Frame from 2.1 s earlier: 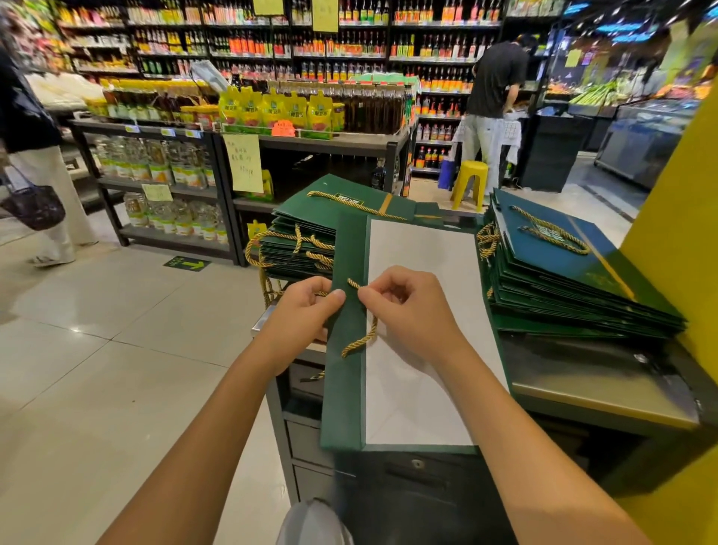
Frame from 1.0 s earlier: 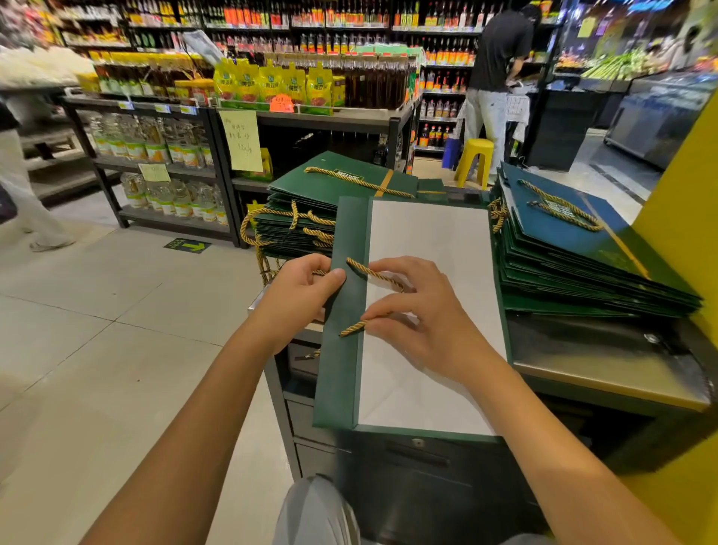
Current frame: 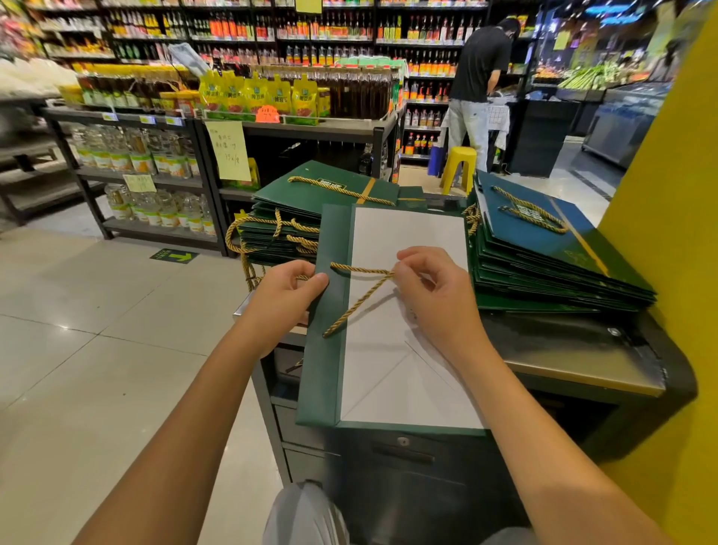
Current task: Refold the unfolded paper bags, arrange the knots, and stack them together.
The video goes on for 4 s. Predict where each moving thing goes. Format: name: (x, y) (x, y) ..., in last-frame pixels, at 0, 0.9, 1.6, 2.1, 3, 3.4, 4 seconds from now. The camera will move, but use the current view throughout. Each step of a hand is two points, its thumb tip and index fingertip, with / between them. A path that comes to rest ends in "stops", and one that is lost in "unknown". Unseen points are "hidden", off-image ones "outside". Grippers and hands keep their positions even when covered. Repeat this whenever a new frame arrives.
green paper bag with gold rope handles: (393, 309) (398, 222) (408, 263) (401, 296) (400, 301) stops
left hand: (324, 270)/(331, 278) (295, 195)/(307, 216) (313, 232)/(308, 231) (323, 273)/(330, 274) stops
right hand: (398, 268)/(391, 272) (504, 212)/(493, 231) (488, 237)/(493, 231) (458, 276)/(463, 265) (352, 266)/(351, 270) (372, 268)/(372, 266) (353, 324)/(354, 323)

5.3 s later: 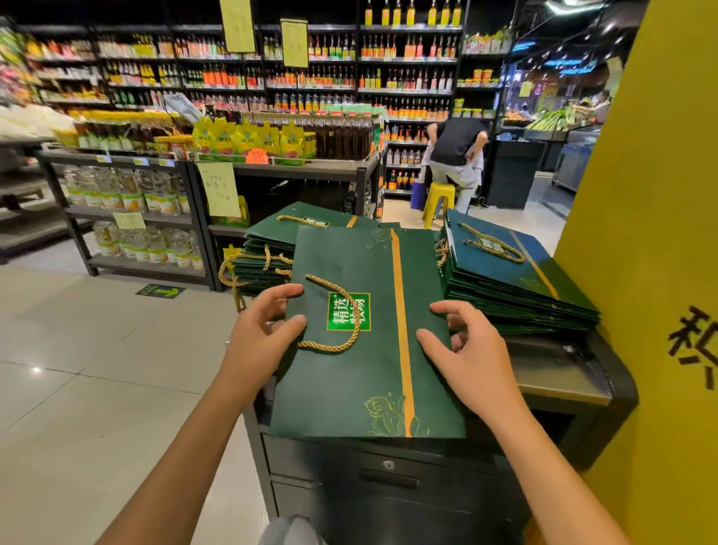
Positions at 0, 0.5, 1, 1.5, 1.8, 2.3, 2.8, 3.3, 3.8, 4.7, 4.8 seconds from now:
green paper bag with gold rope handles: (368, 320) (446, 225) (505, 227) (497, 248) (496, 257) (492, 266) (495, 249) (509, 251) stops
green paper bag with gold rope handles: (303, 221) (303, 221) (303, 221) (303, 221) (303, 221) (303, 221) (303, 221) (321, 229) (323, 221) (354, 293) (357, 296)
left hand: (303, 317)/(305, 290) (404, 201)/(388, 181) (491, 229)/(480, 199) (497, 223)/(481, 204) (502, 247)/(497, 230) (501, 260)/(495, 243) (461, 217)/(462, 225) (271, 224)/(243, 243) (274, 230)/(261, 234) (312, 305)/(295, 291) (315, 309)/(298, 295)
right hand: (421, 332)/(430, 307) (491, 230)/(500, 212) (536, 238)/(549, 229) (527, 240)/(537, 235) (506, 253)/(512, 240) (500, 263)/(506, 250) (494, 238)/(489, 237) (350, 238)/(377, 259) (359, 248)/(380, 252) (423, 332)/(442, 301) (428, 328)/(440, 300)

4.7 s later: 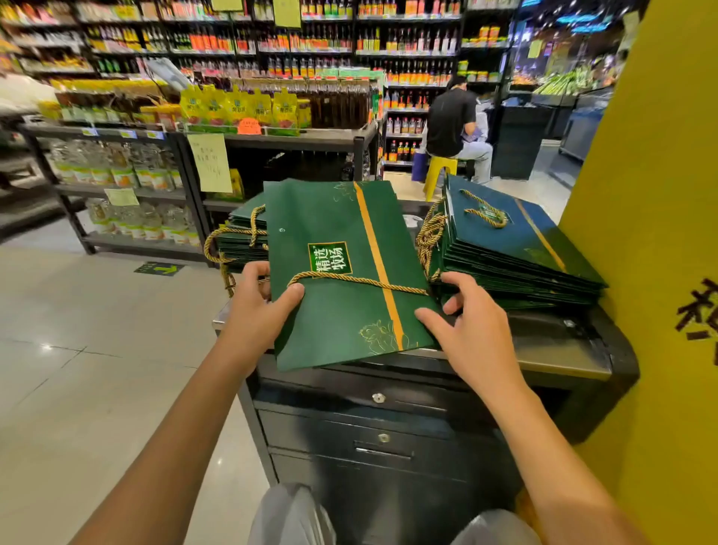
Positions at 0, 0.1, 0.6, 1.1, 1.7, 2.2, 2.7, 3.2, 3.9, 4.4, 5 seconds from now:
green paper bag with gold rope handles: (346, 270) (350, 274) (358, 297) (373, 309) (375, 313) (372, 318) (371, 316) (369, 315) (371, 321) (372, 317) (364, 318)
left hand: (300, 283)/(283, 269) (303, 288)/(285, 273) (313, 316)/(301, 313) (326, 326)/(315, 317) (282, 263)/(299, 286) (287, 279)/(301, 267) (297, 282)/(300, 258) (305, 290)/(301, 260) (300, 285)/(298, 290) (275, 286)/(287, 276) (289, 290)/(282, 266)
right hand: (416, 310)/(437, 278) (422, 306)/(434, 276) (398, 292)/(396, 288) (324, 262)/(323, 255) (323, 275)/(314, 266) (318, 272)/(315, 267) (317, 268)/(308, 268) (300, 266)/(305, 269) (304, 266)/(307, 269) (294, 265)/(301, 267) (330, 294)/(331, 278)

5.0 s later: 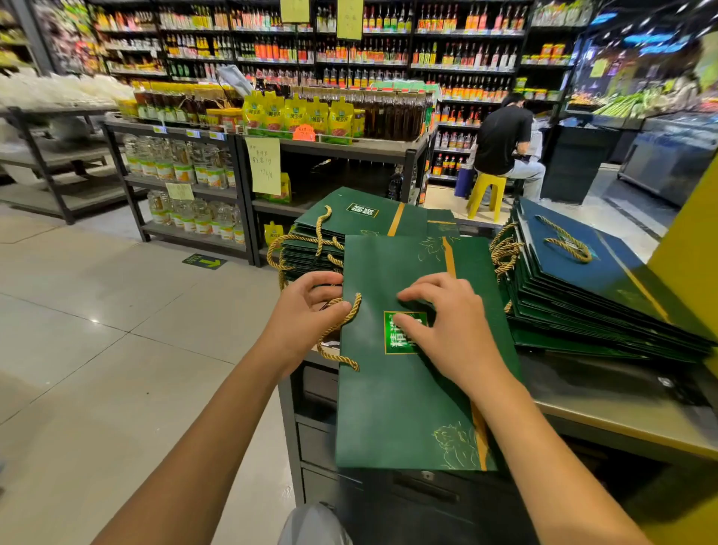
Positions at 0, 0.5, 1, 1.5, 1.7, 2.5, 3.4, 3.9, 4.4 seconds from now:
green paper bag with gold rope handles: (424, 343) (429, 344) (432, 265) (427, 262) (423, 300) (426, 334) stops
left hand: (351, 305)/(345, 280) (350, 301)/(353, 304) (332, 228)/(340, 238) (329, 224)/(339, 226) (339, 270)/(331, 263) (363, 309)/(361, 306) (357, 305)/(359, 301) stops
right hand: (394, 315)/(396, 297) (471, 323)/(505, 327) (528, 256)/(534, 257) (527, 246)/(516, 250) (495, 293)/(497, 272) (362, 282)/(382, 292) (405, 290)/(402, 296) (416, 307)/(416, 298) (378, 353)/(377, 346)

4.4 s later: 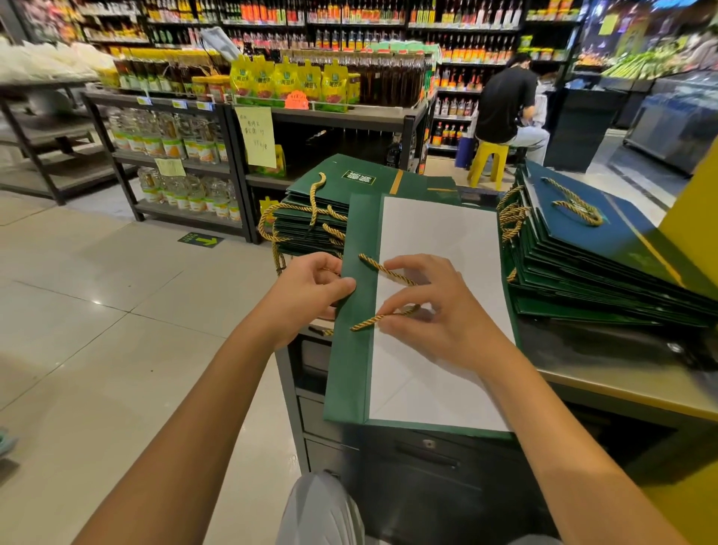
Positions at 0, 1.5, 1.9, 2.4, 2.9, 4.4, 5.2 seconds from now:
green paper bag with gold rope handles: (424, 306) (432, 274) (470, 162) (440, 279) (433, 303) stops
left hand: (354, 278)/(353, 275) (335, 253)/(340, 260) (298, 166)/(318, 156) (352, 234)/(353, 242) (364, 269)/(360, 279) (359, 266)/(361, 277) (356, 263)/(358, 278)
right hand: (377, 324)/(376, 317) (514, 272)/(519, 279) (615, 137)/(561, 167) (509, 244)/(523, 239) (384, 250)/(393, 266) (363, 332)/(361, 317) (430, 289)/(431, 288)

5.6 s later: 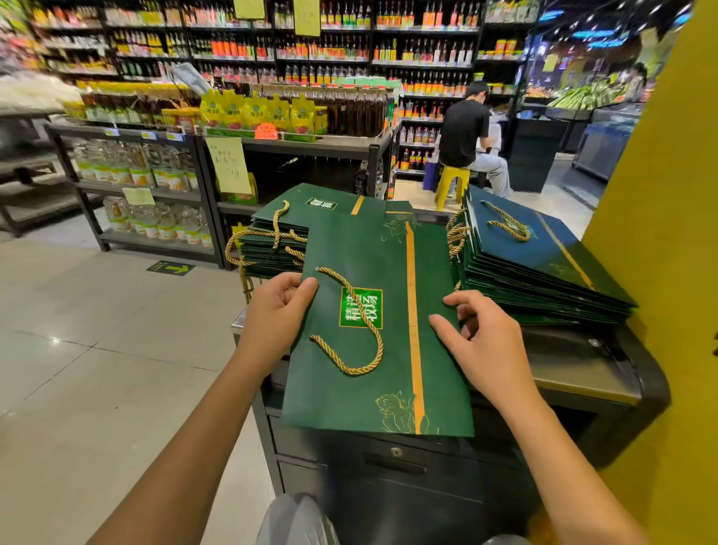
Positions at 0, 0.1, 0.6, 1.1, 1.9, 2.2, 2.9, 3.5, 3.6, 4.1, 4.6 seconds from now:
green paper bag with gold rope handles: (378, 317) (380, 318) (394, 268) (533, 187) (533, 227) (525, 241) (529, 231) (537, 232) stops
green paper bag with gold rope handles: (317, 205) (317, 205) (317, 205) (317, 205) (317, 205) (317, 205) (317, 205) (317, 205) (319, 180) (322, 165) (346, 185)
left hand: (311, 280)/(321, 287) (309, 284)/(324, 281) (317, 263)/(323, 226) (467, 167)/(463, 137) (526, 188)/(514, 162) (517, 234)/(516, 214) (504, 210)/(505, 208) (276, 199)/(264, 198) (266, 203)/(256, 214) (264, 204)/(262, 212) (283, 246)/(276, 247)
right hand: (433, 319)/(444, 302) (433, 318)/(444, 302) (437, 277)/(457, 235) (557, 196)/(582, 177) (553, 215)/(561, 210) (528, 237)/(539, 225) (536, 218)/(544, 231) (364, 215)/(390, 233) (358, 220)/(388, 241) (372, 207)/(392, 209) (412, 251)/(427, 236)

